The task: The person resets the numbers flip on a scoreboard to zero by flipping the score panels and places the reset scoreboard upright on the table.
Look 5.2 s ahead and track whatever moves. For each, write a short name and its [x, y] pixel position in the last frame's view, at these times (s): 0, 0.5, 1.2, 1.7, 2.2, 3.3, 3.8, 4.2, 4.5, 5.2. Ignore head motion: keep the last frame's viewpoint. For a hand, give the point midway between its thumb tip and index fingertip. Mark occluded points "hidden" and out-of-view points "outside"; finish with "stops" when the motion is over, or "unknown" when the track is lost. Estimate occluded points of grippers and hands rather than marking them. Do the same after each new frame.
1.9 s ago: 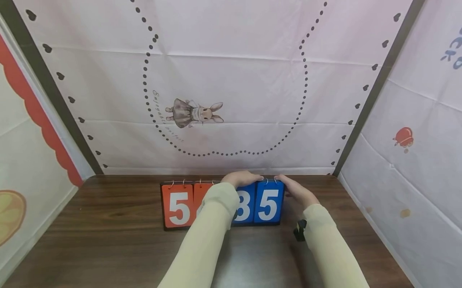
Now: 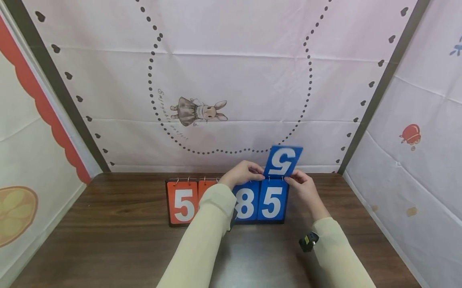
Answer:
blue number 4 flip card: [283, 161] [285, 177] [278, 204] [275, 203] stops

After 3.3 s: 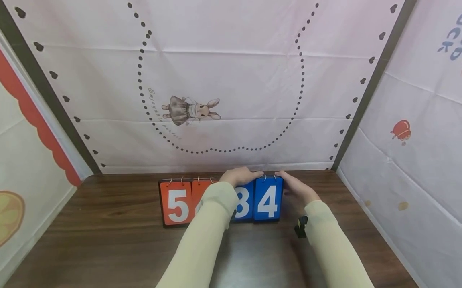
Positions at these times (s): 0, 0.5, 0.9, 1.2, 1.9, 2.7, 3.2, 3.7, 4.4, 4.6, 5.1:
blue number 3 flip card: hidden hidden hidden hidden hidden [263, 169] [269, 157] [274, 154] [277, 162] [278, 165] [278, 176]

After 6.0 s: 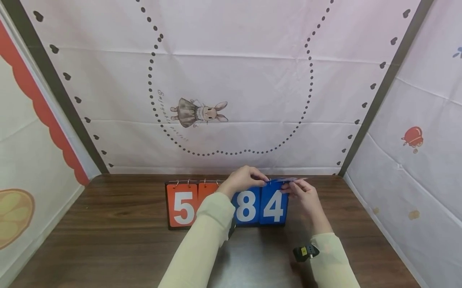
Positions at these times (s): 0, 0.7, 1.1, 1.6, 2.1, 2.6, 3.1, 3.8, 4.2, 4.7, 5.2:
blue number 3 flip card: [286, 181] [281, 208] [278, 207] [275, 206] stops

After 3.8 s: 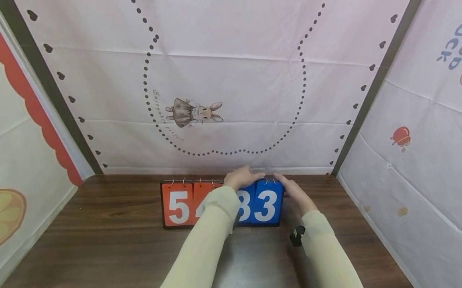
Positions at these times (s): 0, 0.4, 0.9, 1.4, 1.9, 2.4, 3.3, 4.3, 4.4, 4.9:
blue number 2 flip card: hidden hidden hidden [266, 174] [270, 156] [275, 159] [275, 203] [271, 205] stops
right hand: [265, 177] [265, 176] [266, 174] [266, 177] [267, 170] [271, 170] [275, 183] [274, 188] stops

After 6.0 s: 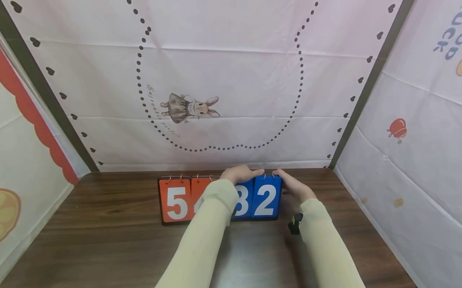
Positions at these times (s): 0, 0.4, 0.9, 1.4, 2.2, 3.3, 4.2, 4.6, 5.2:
blue number 1 flip card: hidden hidden hidden hidden [263, 155] [275, 160] [269, 203] [267, 202] [266, 199]
right hand: [263, 173] [263, 172] [262, 173] [263, 172] [264, 167] [272, 171] [272, 181] [271, 182] [274, 174]

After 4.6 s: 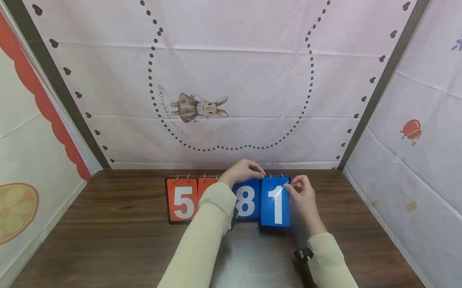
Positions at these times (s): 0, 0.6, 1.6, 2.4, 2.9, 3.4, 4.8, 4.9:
blue number 0 flip card: hidden hidden hidden [273, 168] [273, 160] [274, 153] [282, 195] [281, 197]
right hand: [279, 182] [282, 174] [274, 175] [272, 168] [271, 167] [274, 168] [277, 175] [277, 175]

